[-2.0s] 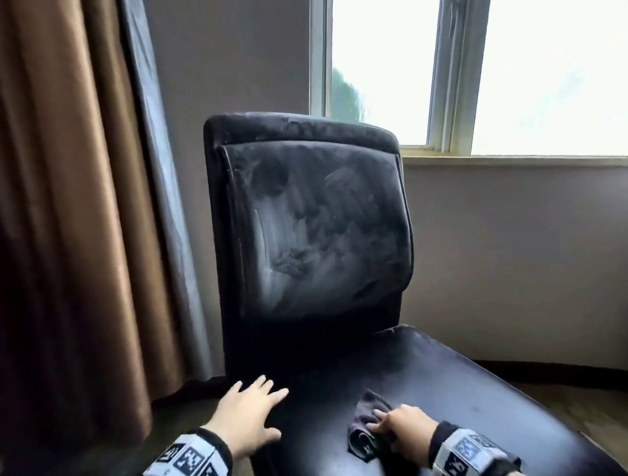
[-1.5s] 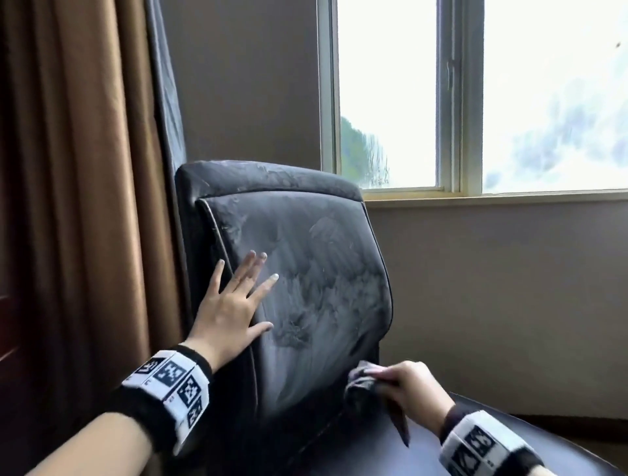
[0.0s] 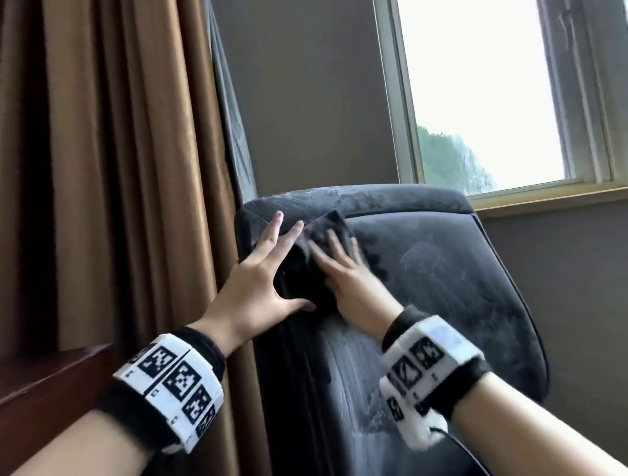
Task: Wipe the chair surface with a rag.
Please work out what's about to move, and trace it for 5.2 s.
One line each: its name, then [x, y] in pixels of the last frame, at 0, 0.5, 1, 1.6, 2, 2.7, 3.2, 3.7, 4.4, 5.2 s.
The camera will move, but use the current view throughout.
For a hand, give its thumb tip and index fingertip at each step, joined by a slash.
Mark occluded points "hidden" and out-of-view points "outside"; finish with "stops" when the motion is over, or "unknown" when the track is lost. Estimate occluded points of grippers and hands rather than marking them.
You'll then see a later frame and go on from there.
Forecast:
purple-grey rag: [322, 240] [323, 233] [349, 243] [339, 243] [348, 259] [344, 320] [345, 358] [342, 429] [365, 378] [391, 360]
black leather chair: [402, 393] [404, 370] [397, 372] [391, 384] [393, 398] [400, 403] [407, 404] [407, 408] [408, 406] [418, 410]
left hand: [313, 308]/[297, 215] [317, 311]/[302, 220] [323, 312]/[298, 230] [317, 323]/[298, 248] [322, 340]/[305, 253] [316, 324]/[325, 285] [324, 334]/[326, 289] [328, 325]/[327, 285] [328, 333]/[327, 292] [353, 400]/[353, 350]
right hand: [334, 277]/[308, 234] [354, 268]/[318, 226] [371, 294]/[343, 238] [377, 289]/[341, 235] [367, 301]/[345, 247] [321, 377]/[333, 319] [313, 422]/[327, 358] [320, 474]/[326, 411] [334, 432]/[351, 367] [371, 390]/[377, 345]

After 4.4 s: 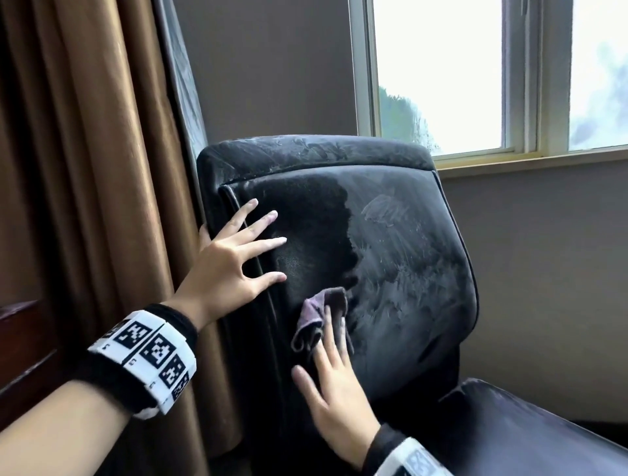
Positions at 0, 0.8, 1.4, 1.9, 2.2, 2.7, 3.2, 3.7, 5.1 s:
purple-grey rag: [321, 317] [345, 301] [333, 358] [344, 358] [349, 411] [334, 353] [364, 301] [399, 251] [312, 171]
black leather chair: [358, 339] [366, 343] [371, 333] [366, 344] [364, 345] [364, 343] [374, 342] [386, 324] [366, 209]
left hand: [288, 276]/[287, 239] [309, 337]/[310, 295] [314, 319]/[312, 272] [313, 330]/[311, 288] [310, 333]/[309, 292] [309, 332]/[308, 293] [301, 325]/[309, 284] [307, 237]/[289, 180] [262, 202]/[264, 216]
right hand: [292, 363]/[308, 309] [326, 327]/[333, 289] [326, 401]/[322, 352] [326, 375]/[345, 341] [321, 393]/[334, 395] [305, 368]/[331, 342] [343, 309]/[361, 284] [375, 263]/[385, 242] [292, 181]/[302, 171]

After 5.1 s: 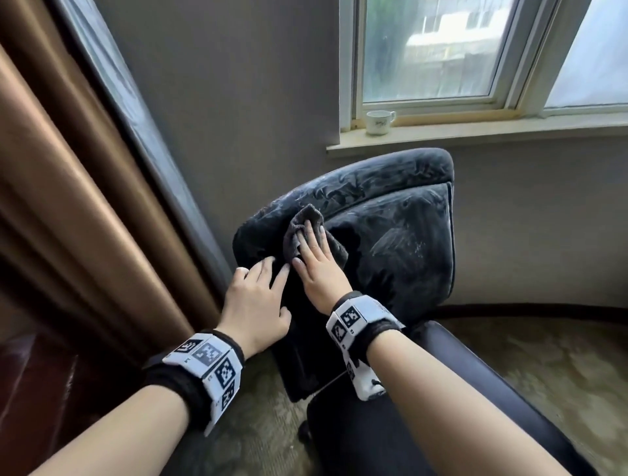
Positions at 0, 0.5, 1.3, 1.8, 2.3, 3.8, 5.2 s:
purple-grey rag: [311, 237] [326, 183] [327, 185] [330, 186] [341, 181] [368, 177] [436, 160]
black leather chair: [368, 309] [373, 284] [359, 267] [358, 275] [359, 275] [369, 260] [382, 257]
left hand: [281, 316]/[271, 292] [279, 282]/[281, 274] [265, 235]/[293, 245] [259, 248]/[293, 251] [258, 256]/[300, 241] [308, 220]/[349, 197] [356, 204]/[399, 175]
right hand: [295, 257]/[299, 229] [318, 194]/[327, 169] [322, 210]/[320, 187] [323, 213]/[319, 188] [332, 206]/[330, 183] [360, 204]/[360, 178] [421, 172]/[435, 158]

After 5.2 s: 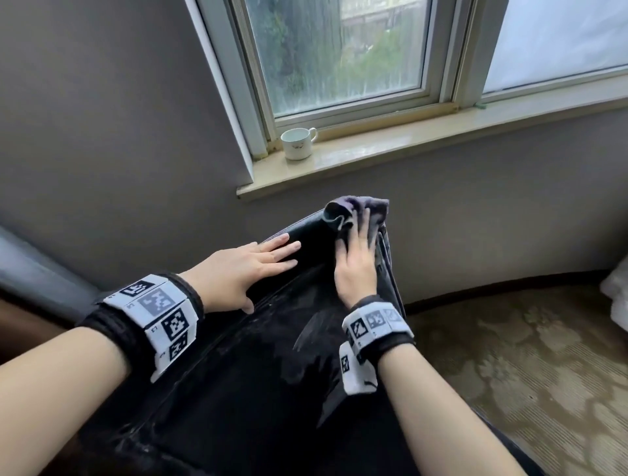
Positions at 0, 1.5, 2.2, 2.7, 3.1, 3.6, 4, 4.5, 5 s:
purple-grey rag: [355, 216] [272, 306] [282, 370] [313, 318] [325, 330] [334, 303] [343, 321] [344, 289] [362, 301]
black leather chair: [294, 388] [281, 409] [284, 406] [289, 401] [301, 388] [302, 379] [303, 377] [314, 373] [314, 364]
left hand: [257, 306]/[307, 257] [211, 338]/[252, 276] [223, 372]/[271, 299] [234, 359]/[280, 294] [250, 352]/[305, 288] [254, 350]/[315, 286] [256, 350]/[316, 287] [272, 339]/[329, 275] [274, 341]/[331, 274]
right hand: [339, 237]/[355, 211] [255, 342]/[260, 305] [242, 398]/[277, 359] [282, 329]/[310, 304] [292, 332]/[322, 314] [307, 313]/[335, 293] [313, 326]/[339, 305] [316, 312]/[338, 282] [338, 317]/[364, 294]

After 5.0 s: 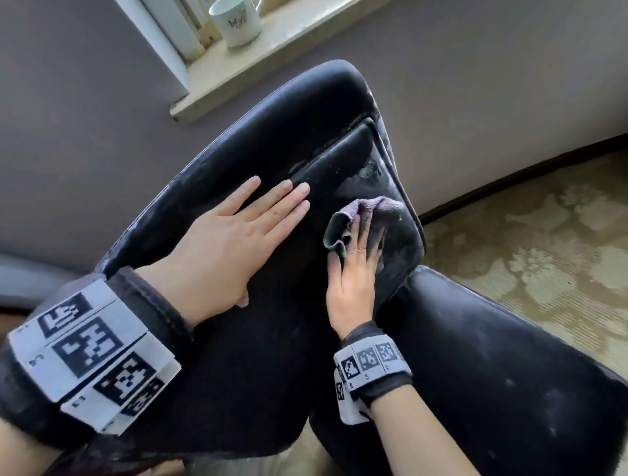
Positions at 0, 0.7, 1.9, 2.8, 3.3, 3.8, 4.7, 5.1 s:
purple-grey rag: [361, 222] [345, 200] [391, 235] [405, 235] [402, 230] [402, 254] [355, 291] [353, 316]
black leather chair: [304, 319] [316, 324] [335, 306] [330, 303] [331, 302] [331, 306] [309, 337] [304, 339]
left hand: [249, 297]/[305, 193] [247, 301]/[311, 202] [271, 276]/[332, 175] [277, 273]/[333, 178] [281, 275]/[338, 179] [281, 277]/[336, 180] [255, 366]/[288, 299] [250, 366]/[290, 300]
right hand: [333, 249]/[362, 212] [308, 226]/[335, 188] [366, 238]/[392, 220] [383, 246]/[408, 228] [381, 242]/[410, 219] [415, 241]/[408, 242] [335, 299]/[349, 272] [339, 325]/[343, 305]

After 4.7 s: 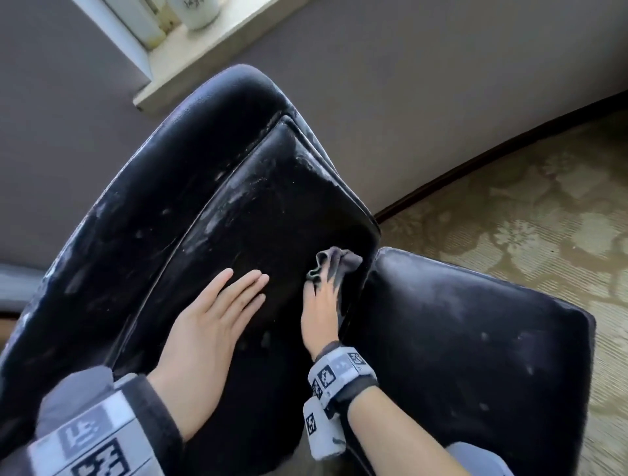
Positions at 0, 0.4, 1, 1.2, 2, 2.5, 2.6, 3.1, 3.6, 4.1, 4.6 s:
purple-grey rag: [333, 269] [335, 295] [264, 358] [317, 278] [327, 342] [338, 326] [355, 287] [318, 192] [216, 222] [214, 211] [231, 152]
black leather chair: [285, 314] [281, 317] [277, 321] [278, 320] [278, 317] [279, 318] [279, 316] [283, 321] [241, 349] [254, 349] [253, 343]
left hand: [233, 347]/[261, 279] [229, 347]/[264, 280] [231, 351]/[262, 283] [232, 344]/[265, 280] [227, 350]/[269, 282] [226, 349]/[270, 283] [226, 347]/[270, 283] [228, 342]/[271, 284] [171, 353]/[202, 270] [190, 407]/[194, 299] [227, 337]/[197, 253]
right hand: [312, 278]/[327, 251] [321, 304]/[325, 285] [236, 401]/[244, 352] [292, 296]/[312, 261] [339, 293]/[330, 323] [353, 283]/[327, 304] [368, 256]/[345, 268] [317, 174]/[308, 167] [221, 278]/[192, 241] [237, 245]/[202, 222] [238, 200]/[220, 160]

